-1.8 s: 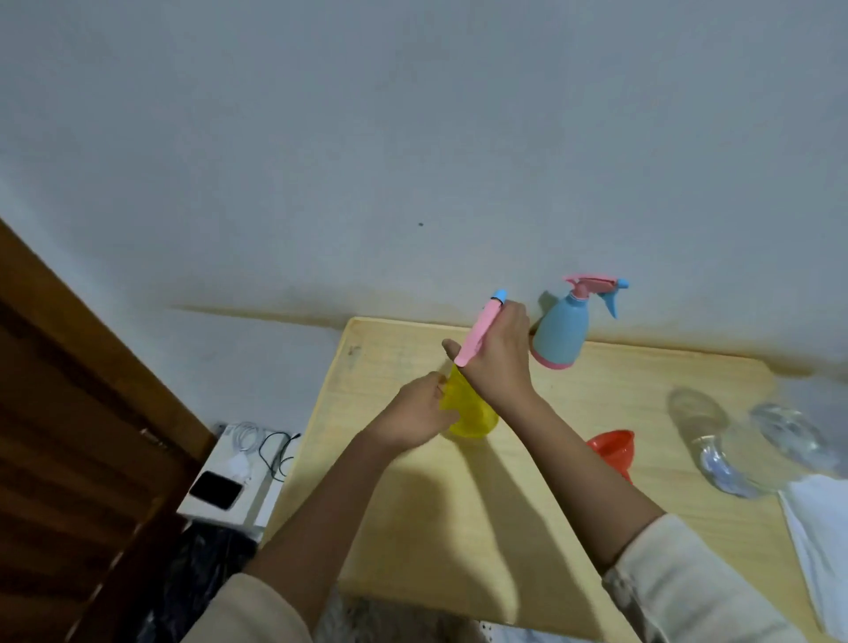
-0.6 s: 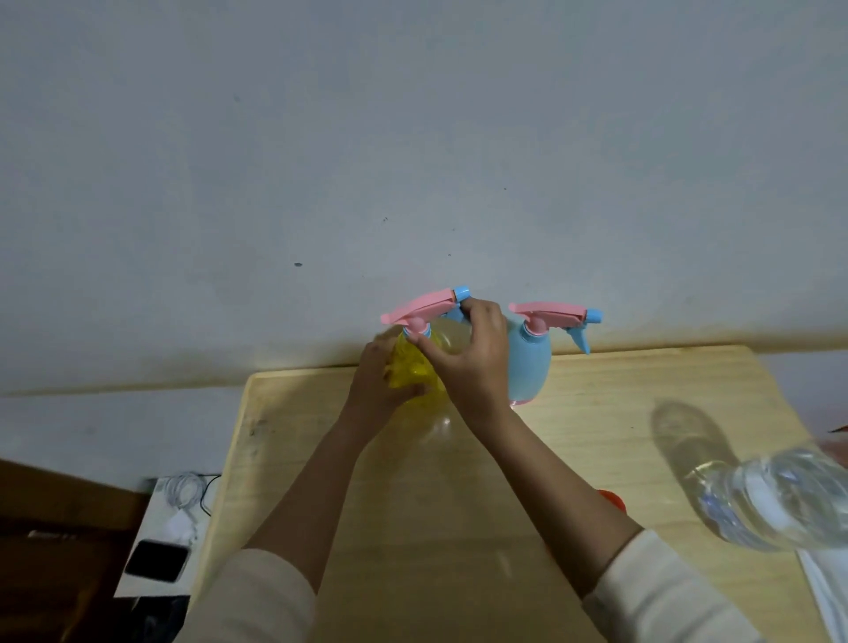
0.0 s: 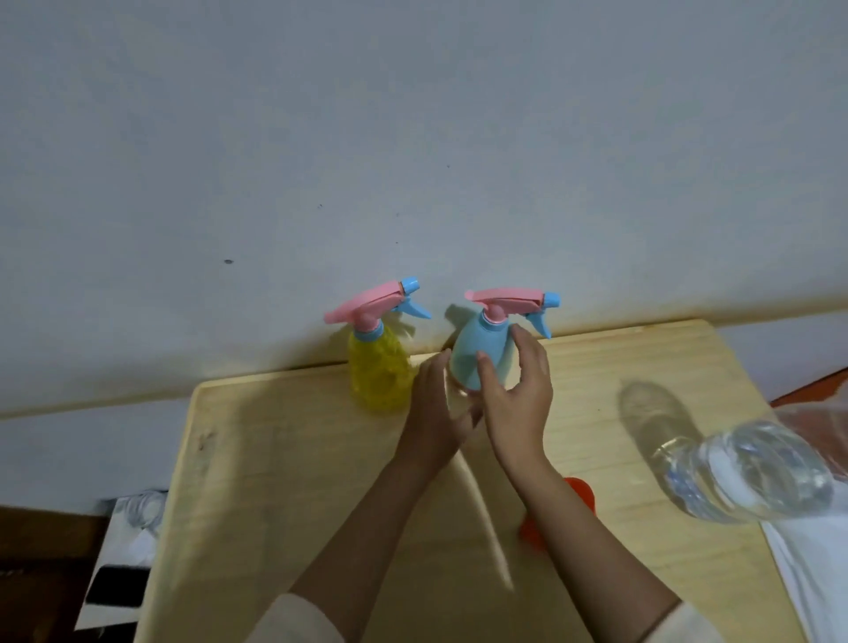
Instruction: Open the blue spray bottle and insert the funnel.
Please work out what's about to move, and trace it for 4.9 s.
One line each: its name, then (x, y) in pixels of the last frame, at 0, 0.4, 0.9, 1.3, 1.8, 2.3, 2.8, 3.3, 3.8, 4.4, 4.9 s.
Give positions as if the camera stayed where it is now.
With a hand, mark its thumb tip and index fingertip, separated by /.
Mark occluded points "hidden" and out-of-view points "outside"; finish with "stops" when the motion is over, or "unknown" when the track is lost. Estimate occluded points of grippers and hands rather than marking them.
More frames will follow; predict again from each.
blue spray bottle body: (481, 353) (488, 356) (510, 406) (473, 510) (439, 549) (386, 514) (336, 509) (372, 573) (382, 563) (400, 566) (400, 562)
pink and blue spray nozzle: (511, 302) (554, 289) (608, 315) (520, 388) (531, 418) (526, 325) (470, 436) (445, 525) (456, 529) stops
red funnel: (563, 508) (563, 508) (563, 508) (563, 508) (563, 508) (563, 508) (563, 508) (563, 508) (550, 517) (542, 484) (400, 549)
left hand: (489, 401)/(458, 355) (513, 399)/(474, 338) (520, 482)/(502, 363) (515, 618)/(442, 468) outside/(400, 521) (423, 629)/(343, 489) (371, 606)/(294, 485) outside/(348, 558) (416, 638)/(352, 534) (436, 634)/(373, 539) (439, 629)/(377, 531)
right hand: (482, 347)/(507, 320) (505, 311)/(510, 308) (554, 336)/(532, 343) (491, 429)/(519, 412) (483, 489)/(472, 485) (444, 391)/(438, 398) (457, 501)/(462, 504) (446, 578)/(461, 565) (513, 540)/(553, 492) (509, 542)/(577, 464) outside/(425, 515)

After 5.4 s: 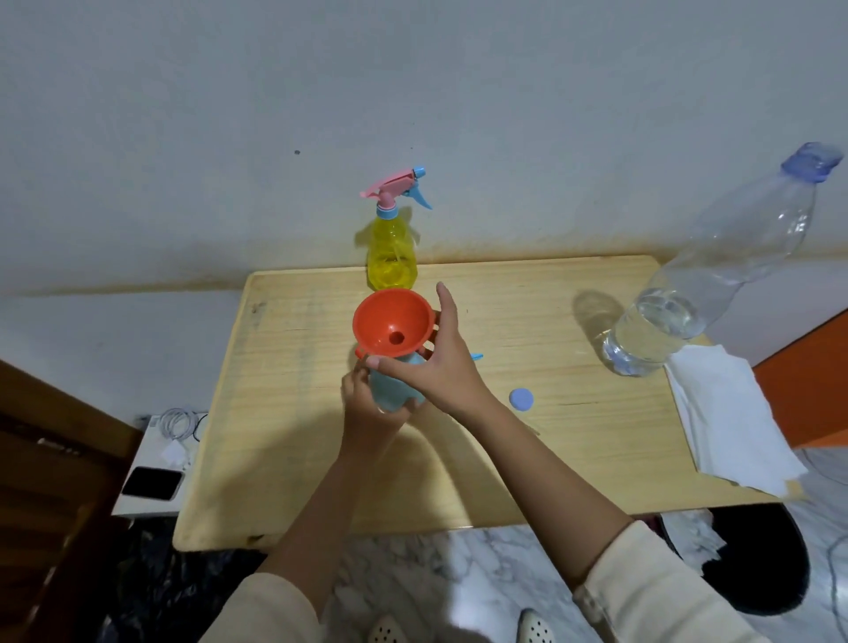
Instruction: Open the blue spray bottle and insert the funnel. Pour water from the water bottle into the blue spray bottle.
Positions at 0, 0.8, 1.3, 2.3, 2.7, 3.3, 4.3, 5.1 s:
clear plastic water bottle: (713, 269) (721, 266) (678, 253) (574, 343) (567, 344) (572, 340) (567, 346) (576, 333)
left hand: (423, 402)/(373, 361) (792, 265)/(725, 183) (735, 219)/(655, 153) (528, 320)/(452, 318) (518, 320)/(444, 324) (514, 319)/(441, 334) (518, 326)/(437, 334) (625, 302)/(524, 246)
right hand: (370, 361)/(435, 282) (654, 331)/(711, 271) (632, 327)/(688, 246) (602, 395)/(581, 300) (602, 391)/(577, 293) (616, 381)/(580, 290) (616, 393)/(578, 298) (608, 414)/(630, 308)

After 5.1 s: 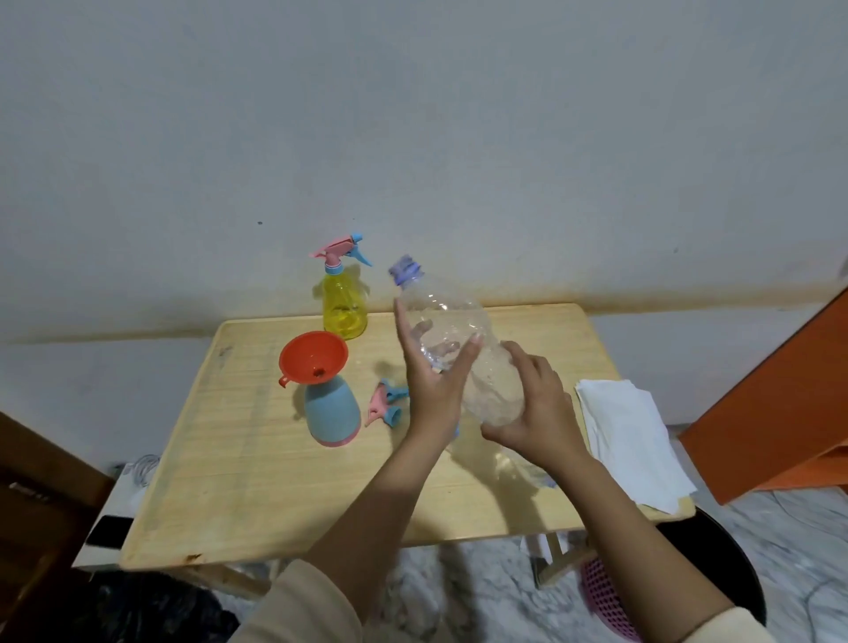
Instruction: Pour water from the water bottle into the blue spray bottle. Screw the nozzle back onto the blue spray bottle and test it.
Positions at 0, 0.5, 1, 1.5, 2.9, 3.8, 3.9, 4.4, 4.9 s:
red funnel: (314, 358) (314, 358) (314, 358) (314, 358) (300, 355) (458, 381) (458, 378) (432, 386) (432, 386)
clear plastic water bottle: (473, 365) (571, 313) (605, 318) (600, 325) (517, 331) stops
left hand: (481, 335)/(404, 294) (596, 324)/(548, 248) (618, 336)/(578, 263) (605, 334)/(576, 263) (338, 402)/(321, 375) (336, 406)/(317, 373) stops
right hand: (481, 427)/(499, 341) (515, 372)/(567, 315) (537, 378)/(578, 329) (545, 378)/(588, 335) (279, 377)/(333, 325) (443, 390)/(471, 375) (444, 391)/(469, 375) (378, 410)/(389, 387) (373, 394)/(387, 390)

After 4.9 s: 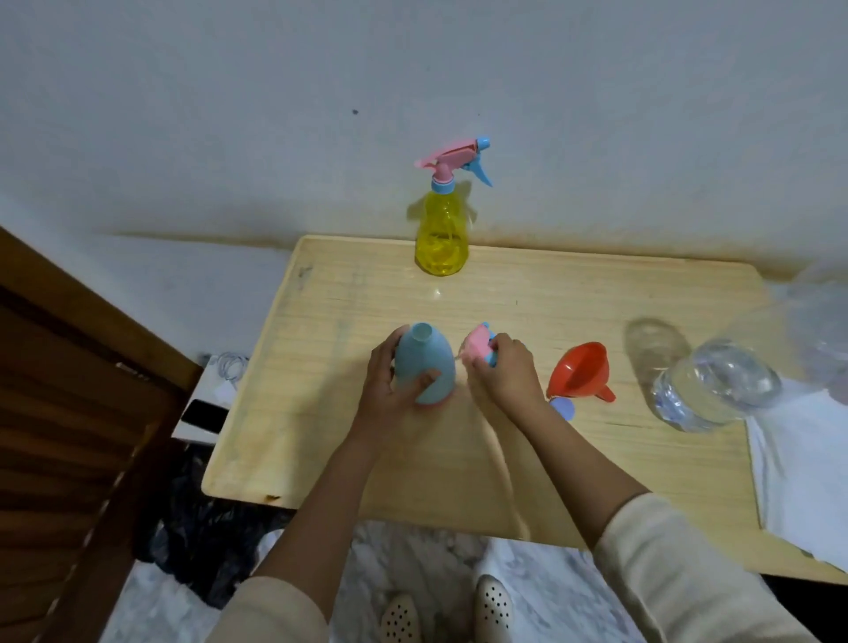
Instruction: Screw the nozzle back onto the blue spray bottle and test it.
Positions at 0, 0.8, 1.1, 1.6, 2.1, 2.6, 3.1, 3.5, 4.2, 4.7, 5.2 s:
blue spray bottle body: (424, 363) (422, 367) (413, 366) (443, 344) (460, 296) (426, 293) (386, 322) (378, 313) (364, 364) (353, 385) (403, 466)
pink and blue spray nozzle: (478, 345) (462, 188) (425, 276) (472, 263) (530, 177) (498, 103) (479, 124) (484, 104) (491, 150) (437, 198) (436, 285)
left hand: (435, 370)/(408, 325) (441, 368)/(412, 332) (440, 363)/(414, 326) (462, 392)/(428, 331) (490, 360)/(446, 255) (468, 368)/(425, 229) (444, 383)/(385, 248) (446, 388)/(370, 240) (412, 436)/(401, 285) (440, 441)/(367, 305) (467, 496)/(395, 397)
right hand: (473, 353)/(488, 348) (442, 222)/(441, 213) (413, 305)/(418, 292) (465, 286)/(455, 275) (481, 194)/(491, 204) (456, 145)/(431, 168) (432, 172)/(423, 185) (426, 174)/(422, 174) (437, 197)/(401, 211) (374, 259)/(381, 280) (418, 329)/(422, 368)

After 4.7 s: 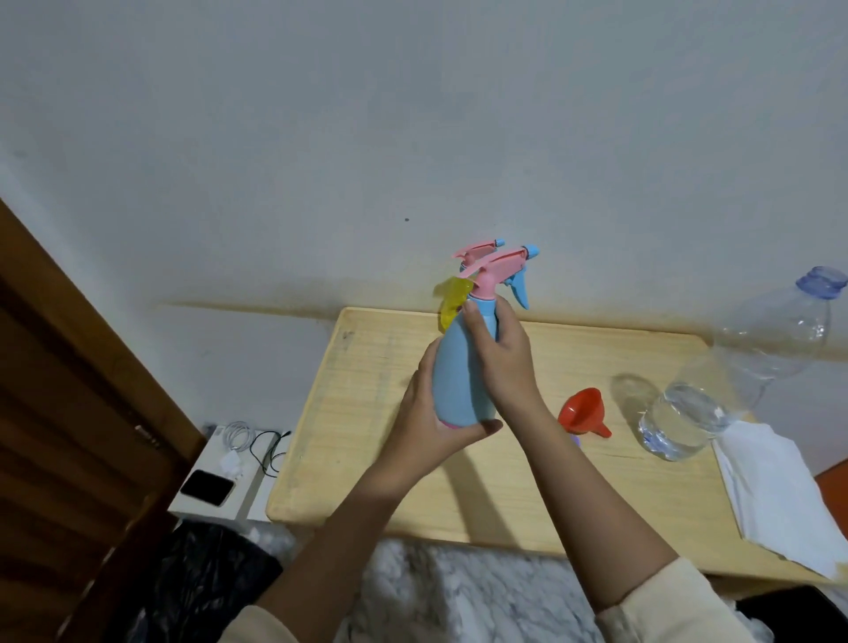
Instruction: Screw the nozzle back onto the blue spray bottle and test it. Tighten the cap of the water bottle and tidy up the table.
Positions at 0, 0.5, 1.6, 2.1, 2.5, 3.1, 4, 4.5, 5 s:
blue spray bottle body: (462, 370) (472, 417) (434, 521) (426, 528) (439, 477) (526, 353) (513, 320) stops
pink and blue spray nozzle: (501, 268) (501, 320) (425, 410) (417, 415) (453, 379) (543, 278) (536, 268) stops
clear plastic water bottle: (735, 371) (735, 371) (735, 371) (735, 371) (735, 371) (735, 371) (735, 371) (735, 371) (745, 352)
left hand: (503, 426)/(447, 336) (522, 468)/(465, 401) (375, 476)/(349, 472) (362, 473)/(337, 461) (402, 451)/(410, 440) (552, 346)/(532, 319) (530, 311)/(511, 291) (576, 289)/(569, 277) (769, 362)/(755, 301)
right hand: (465, 301)/(463, 316) (489, 346)/(489, 374) (419, 436)/(407, 401) (409, 438)/(391, 421) (436, 392)/(441, 391) (521, 303)/(542, 273) (526, 275)/(549, 260) (597, 305)/(617, 292) (552, 429)/(581, 439)

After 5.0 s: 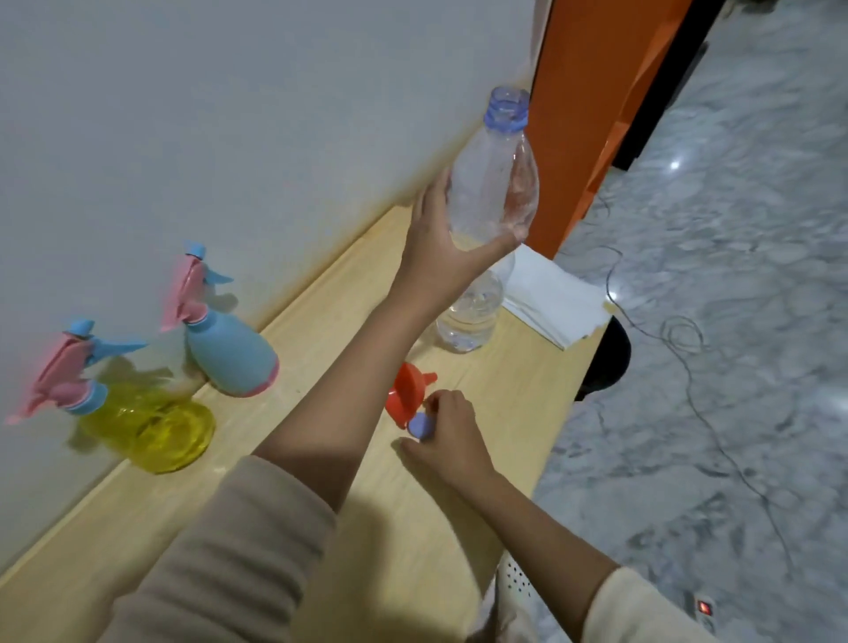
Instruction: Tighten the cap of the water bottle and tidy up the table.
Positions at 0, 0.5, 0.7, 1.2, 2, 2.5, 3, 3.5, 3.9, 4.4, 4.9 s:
red funnel: (407, 392) (407, 392) (407, 392) (407, 392) (407, 392) (407, 392) (407, 392) (414, 377) (350, 309) (302, 294) (309, 299)
clear plastic water bottle: (486, 228) (481, 233) (477, 243) (481, 244) (479, 240) (490, 235) (488, 242) (476, 236) (406, 198) (308, 168) (309, 163)
blue bottle cap: (420, 426) (506, 329) (559, 127) (511, 100) (507, 93) (532, 78) (522, 105) (488, 106) (382, 64) (269, 52) (273, 45)
left hand: (518, 228)/(448, 164) (506, 223)/(447, 164) (508, 225)/(448, 168) (504, 228)/(452, 166) (512, 217)/(469, 155) (523, 209)/(473, 153) (512, 251)/(420, 193) (425, 397)/(398, 347) (381, 320)/(331, 299) (324, 293)/(290, 297) (332, 310)/(280, 299)
right hand: (399, 437)/(426, 413) (496, 323)/(508, 304) (547, 132)/(562, 91) (493, 107)/(484, 73) (489, 87)/(473, 77) (498, 78)/(511, 65) (480, 146)/(495, 97) (469, 262)/(497, 176) (393, 221)/(422, 145) (298, 200)/(326, 128) (318, 205)/(350, 135)

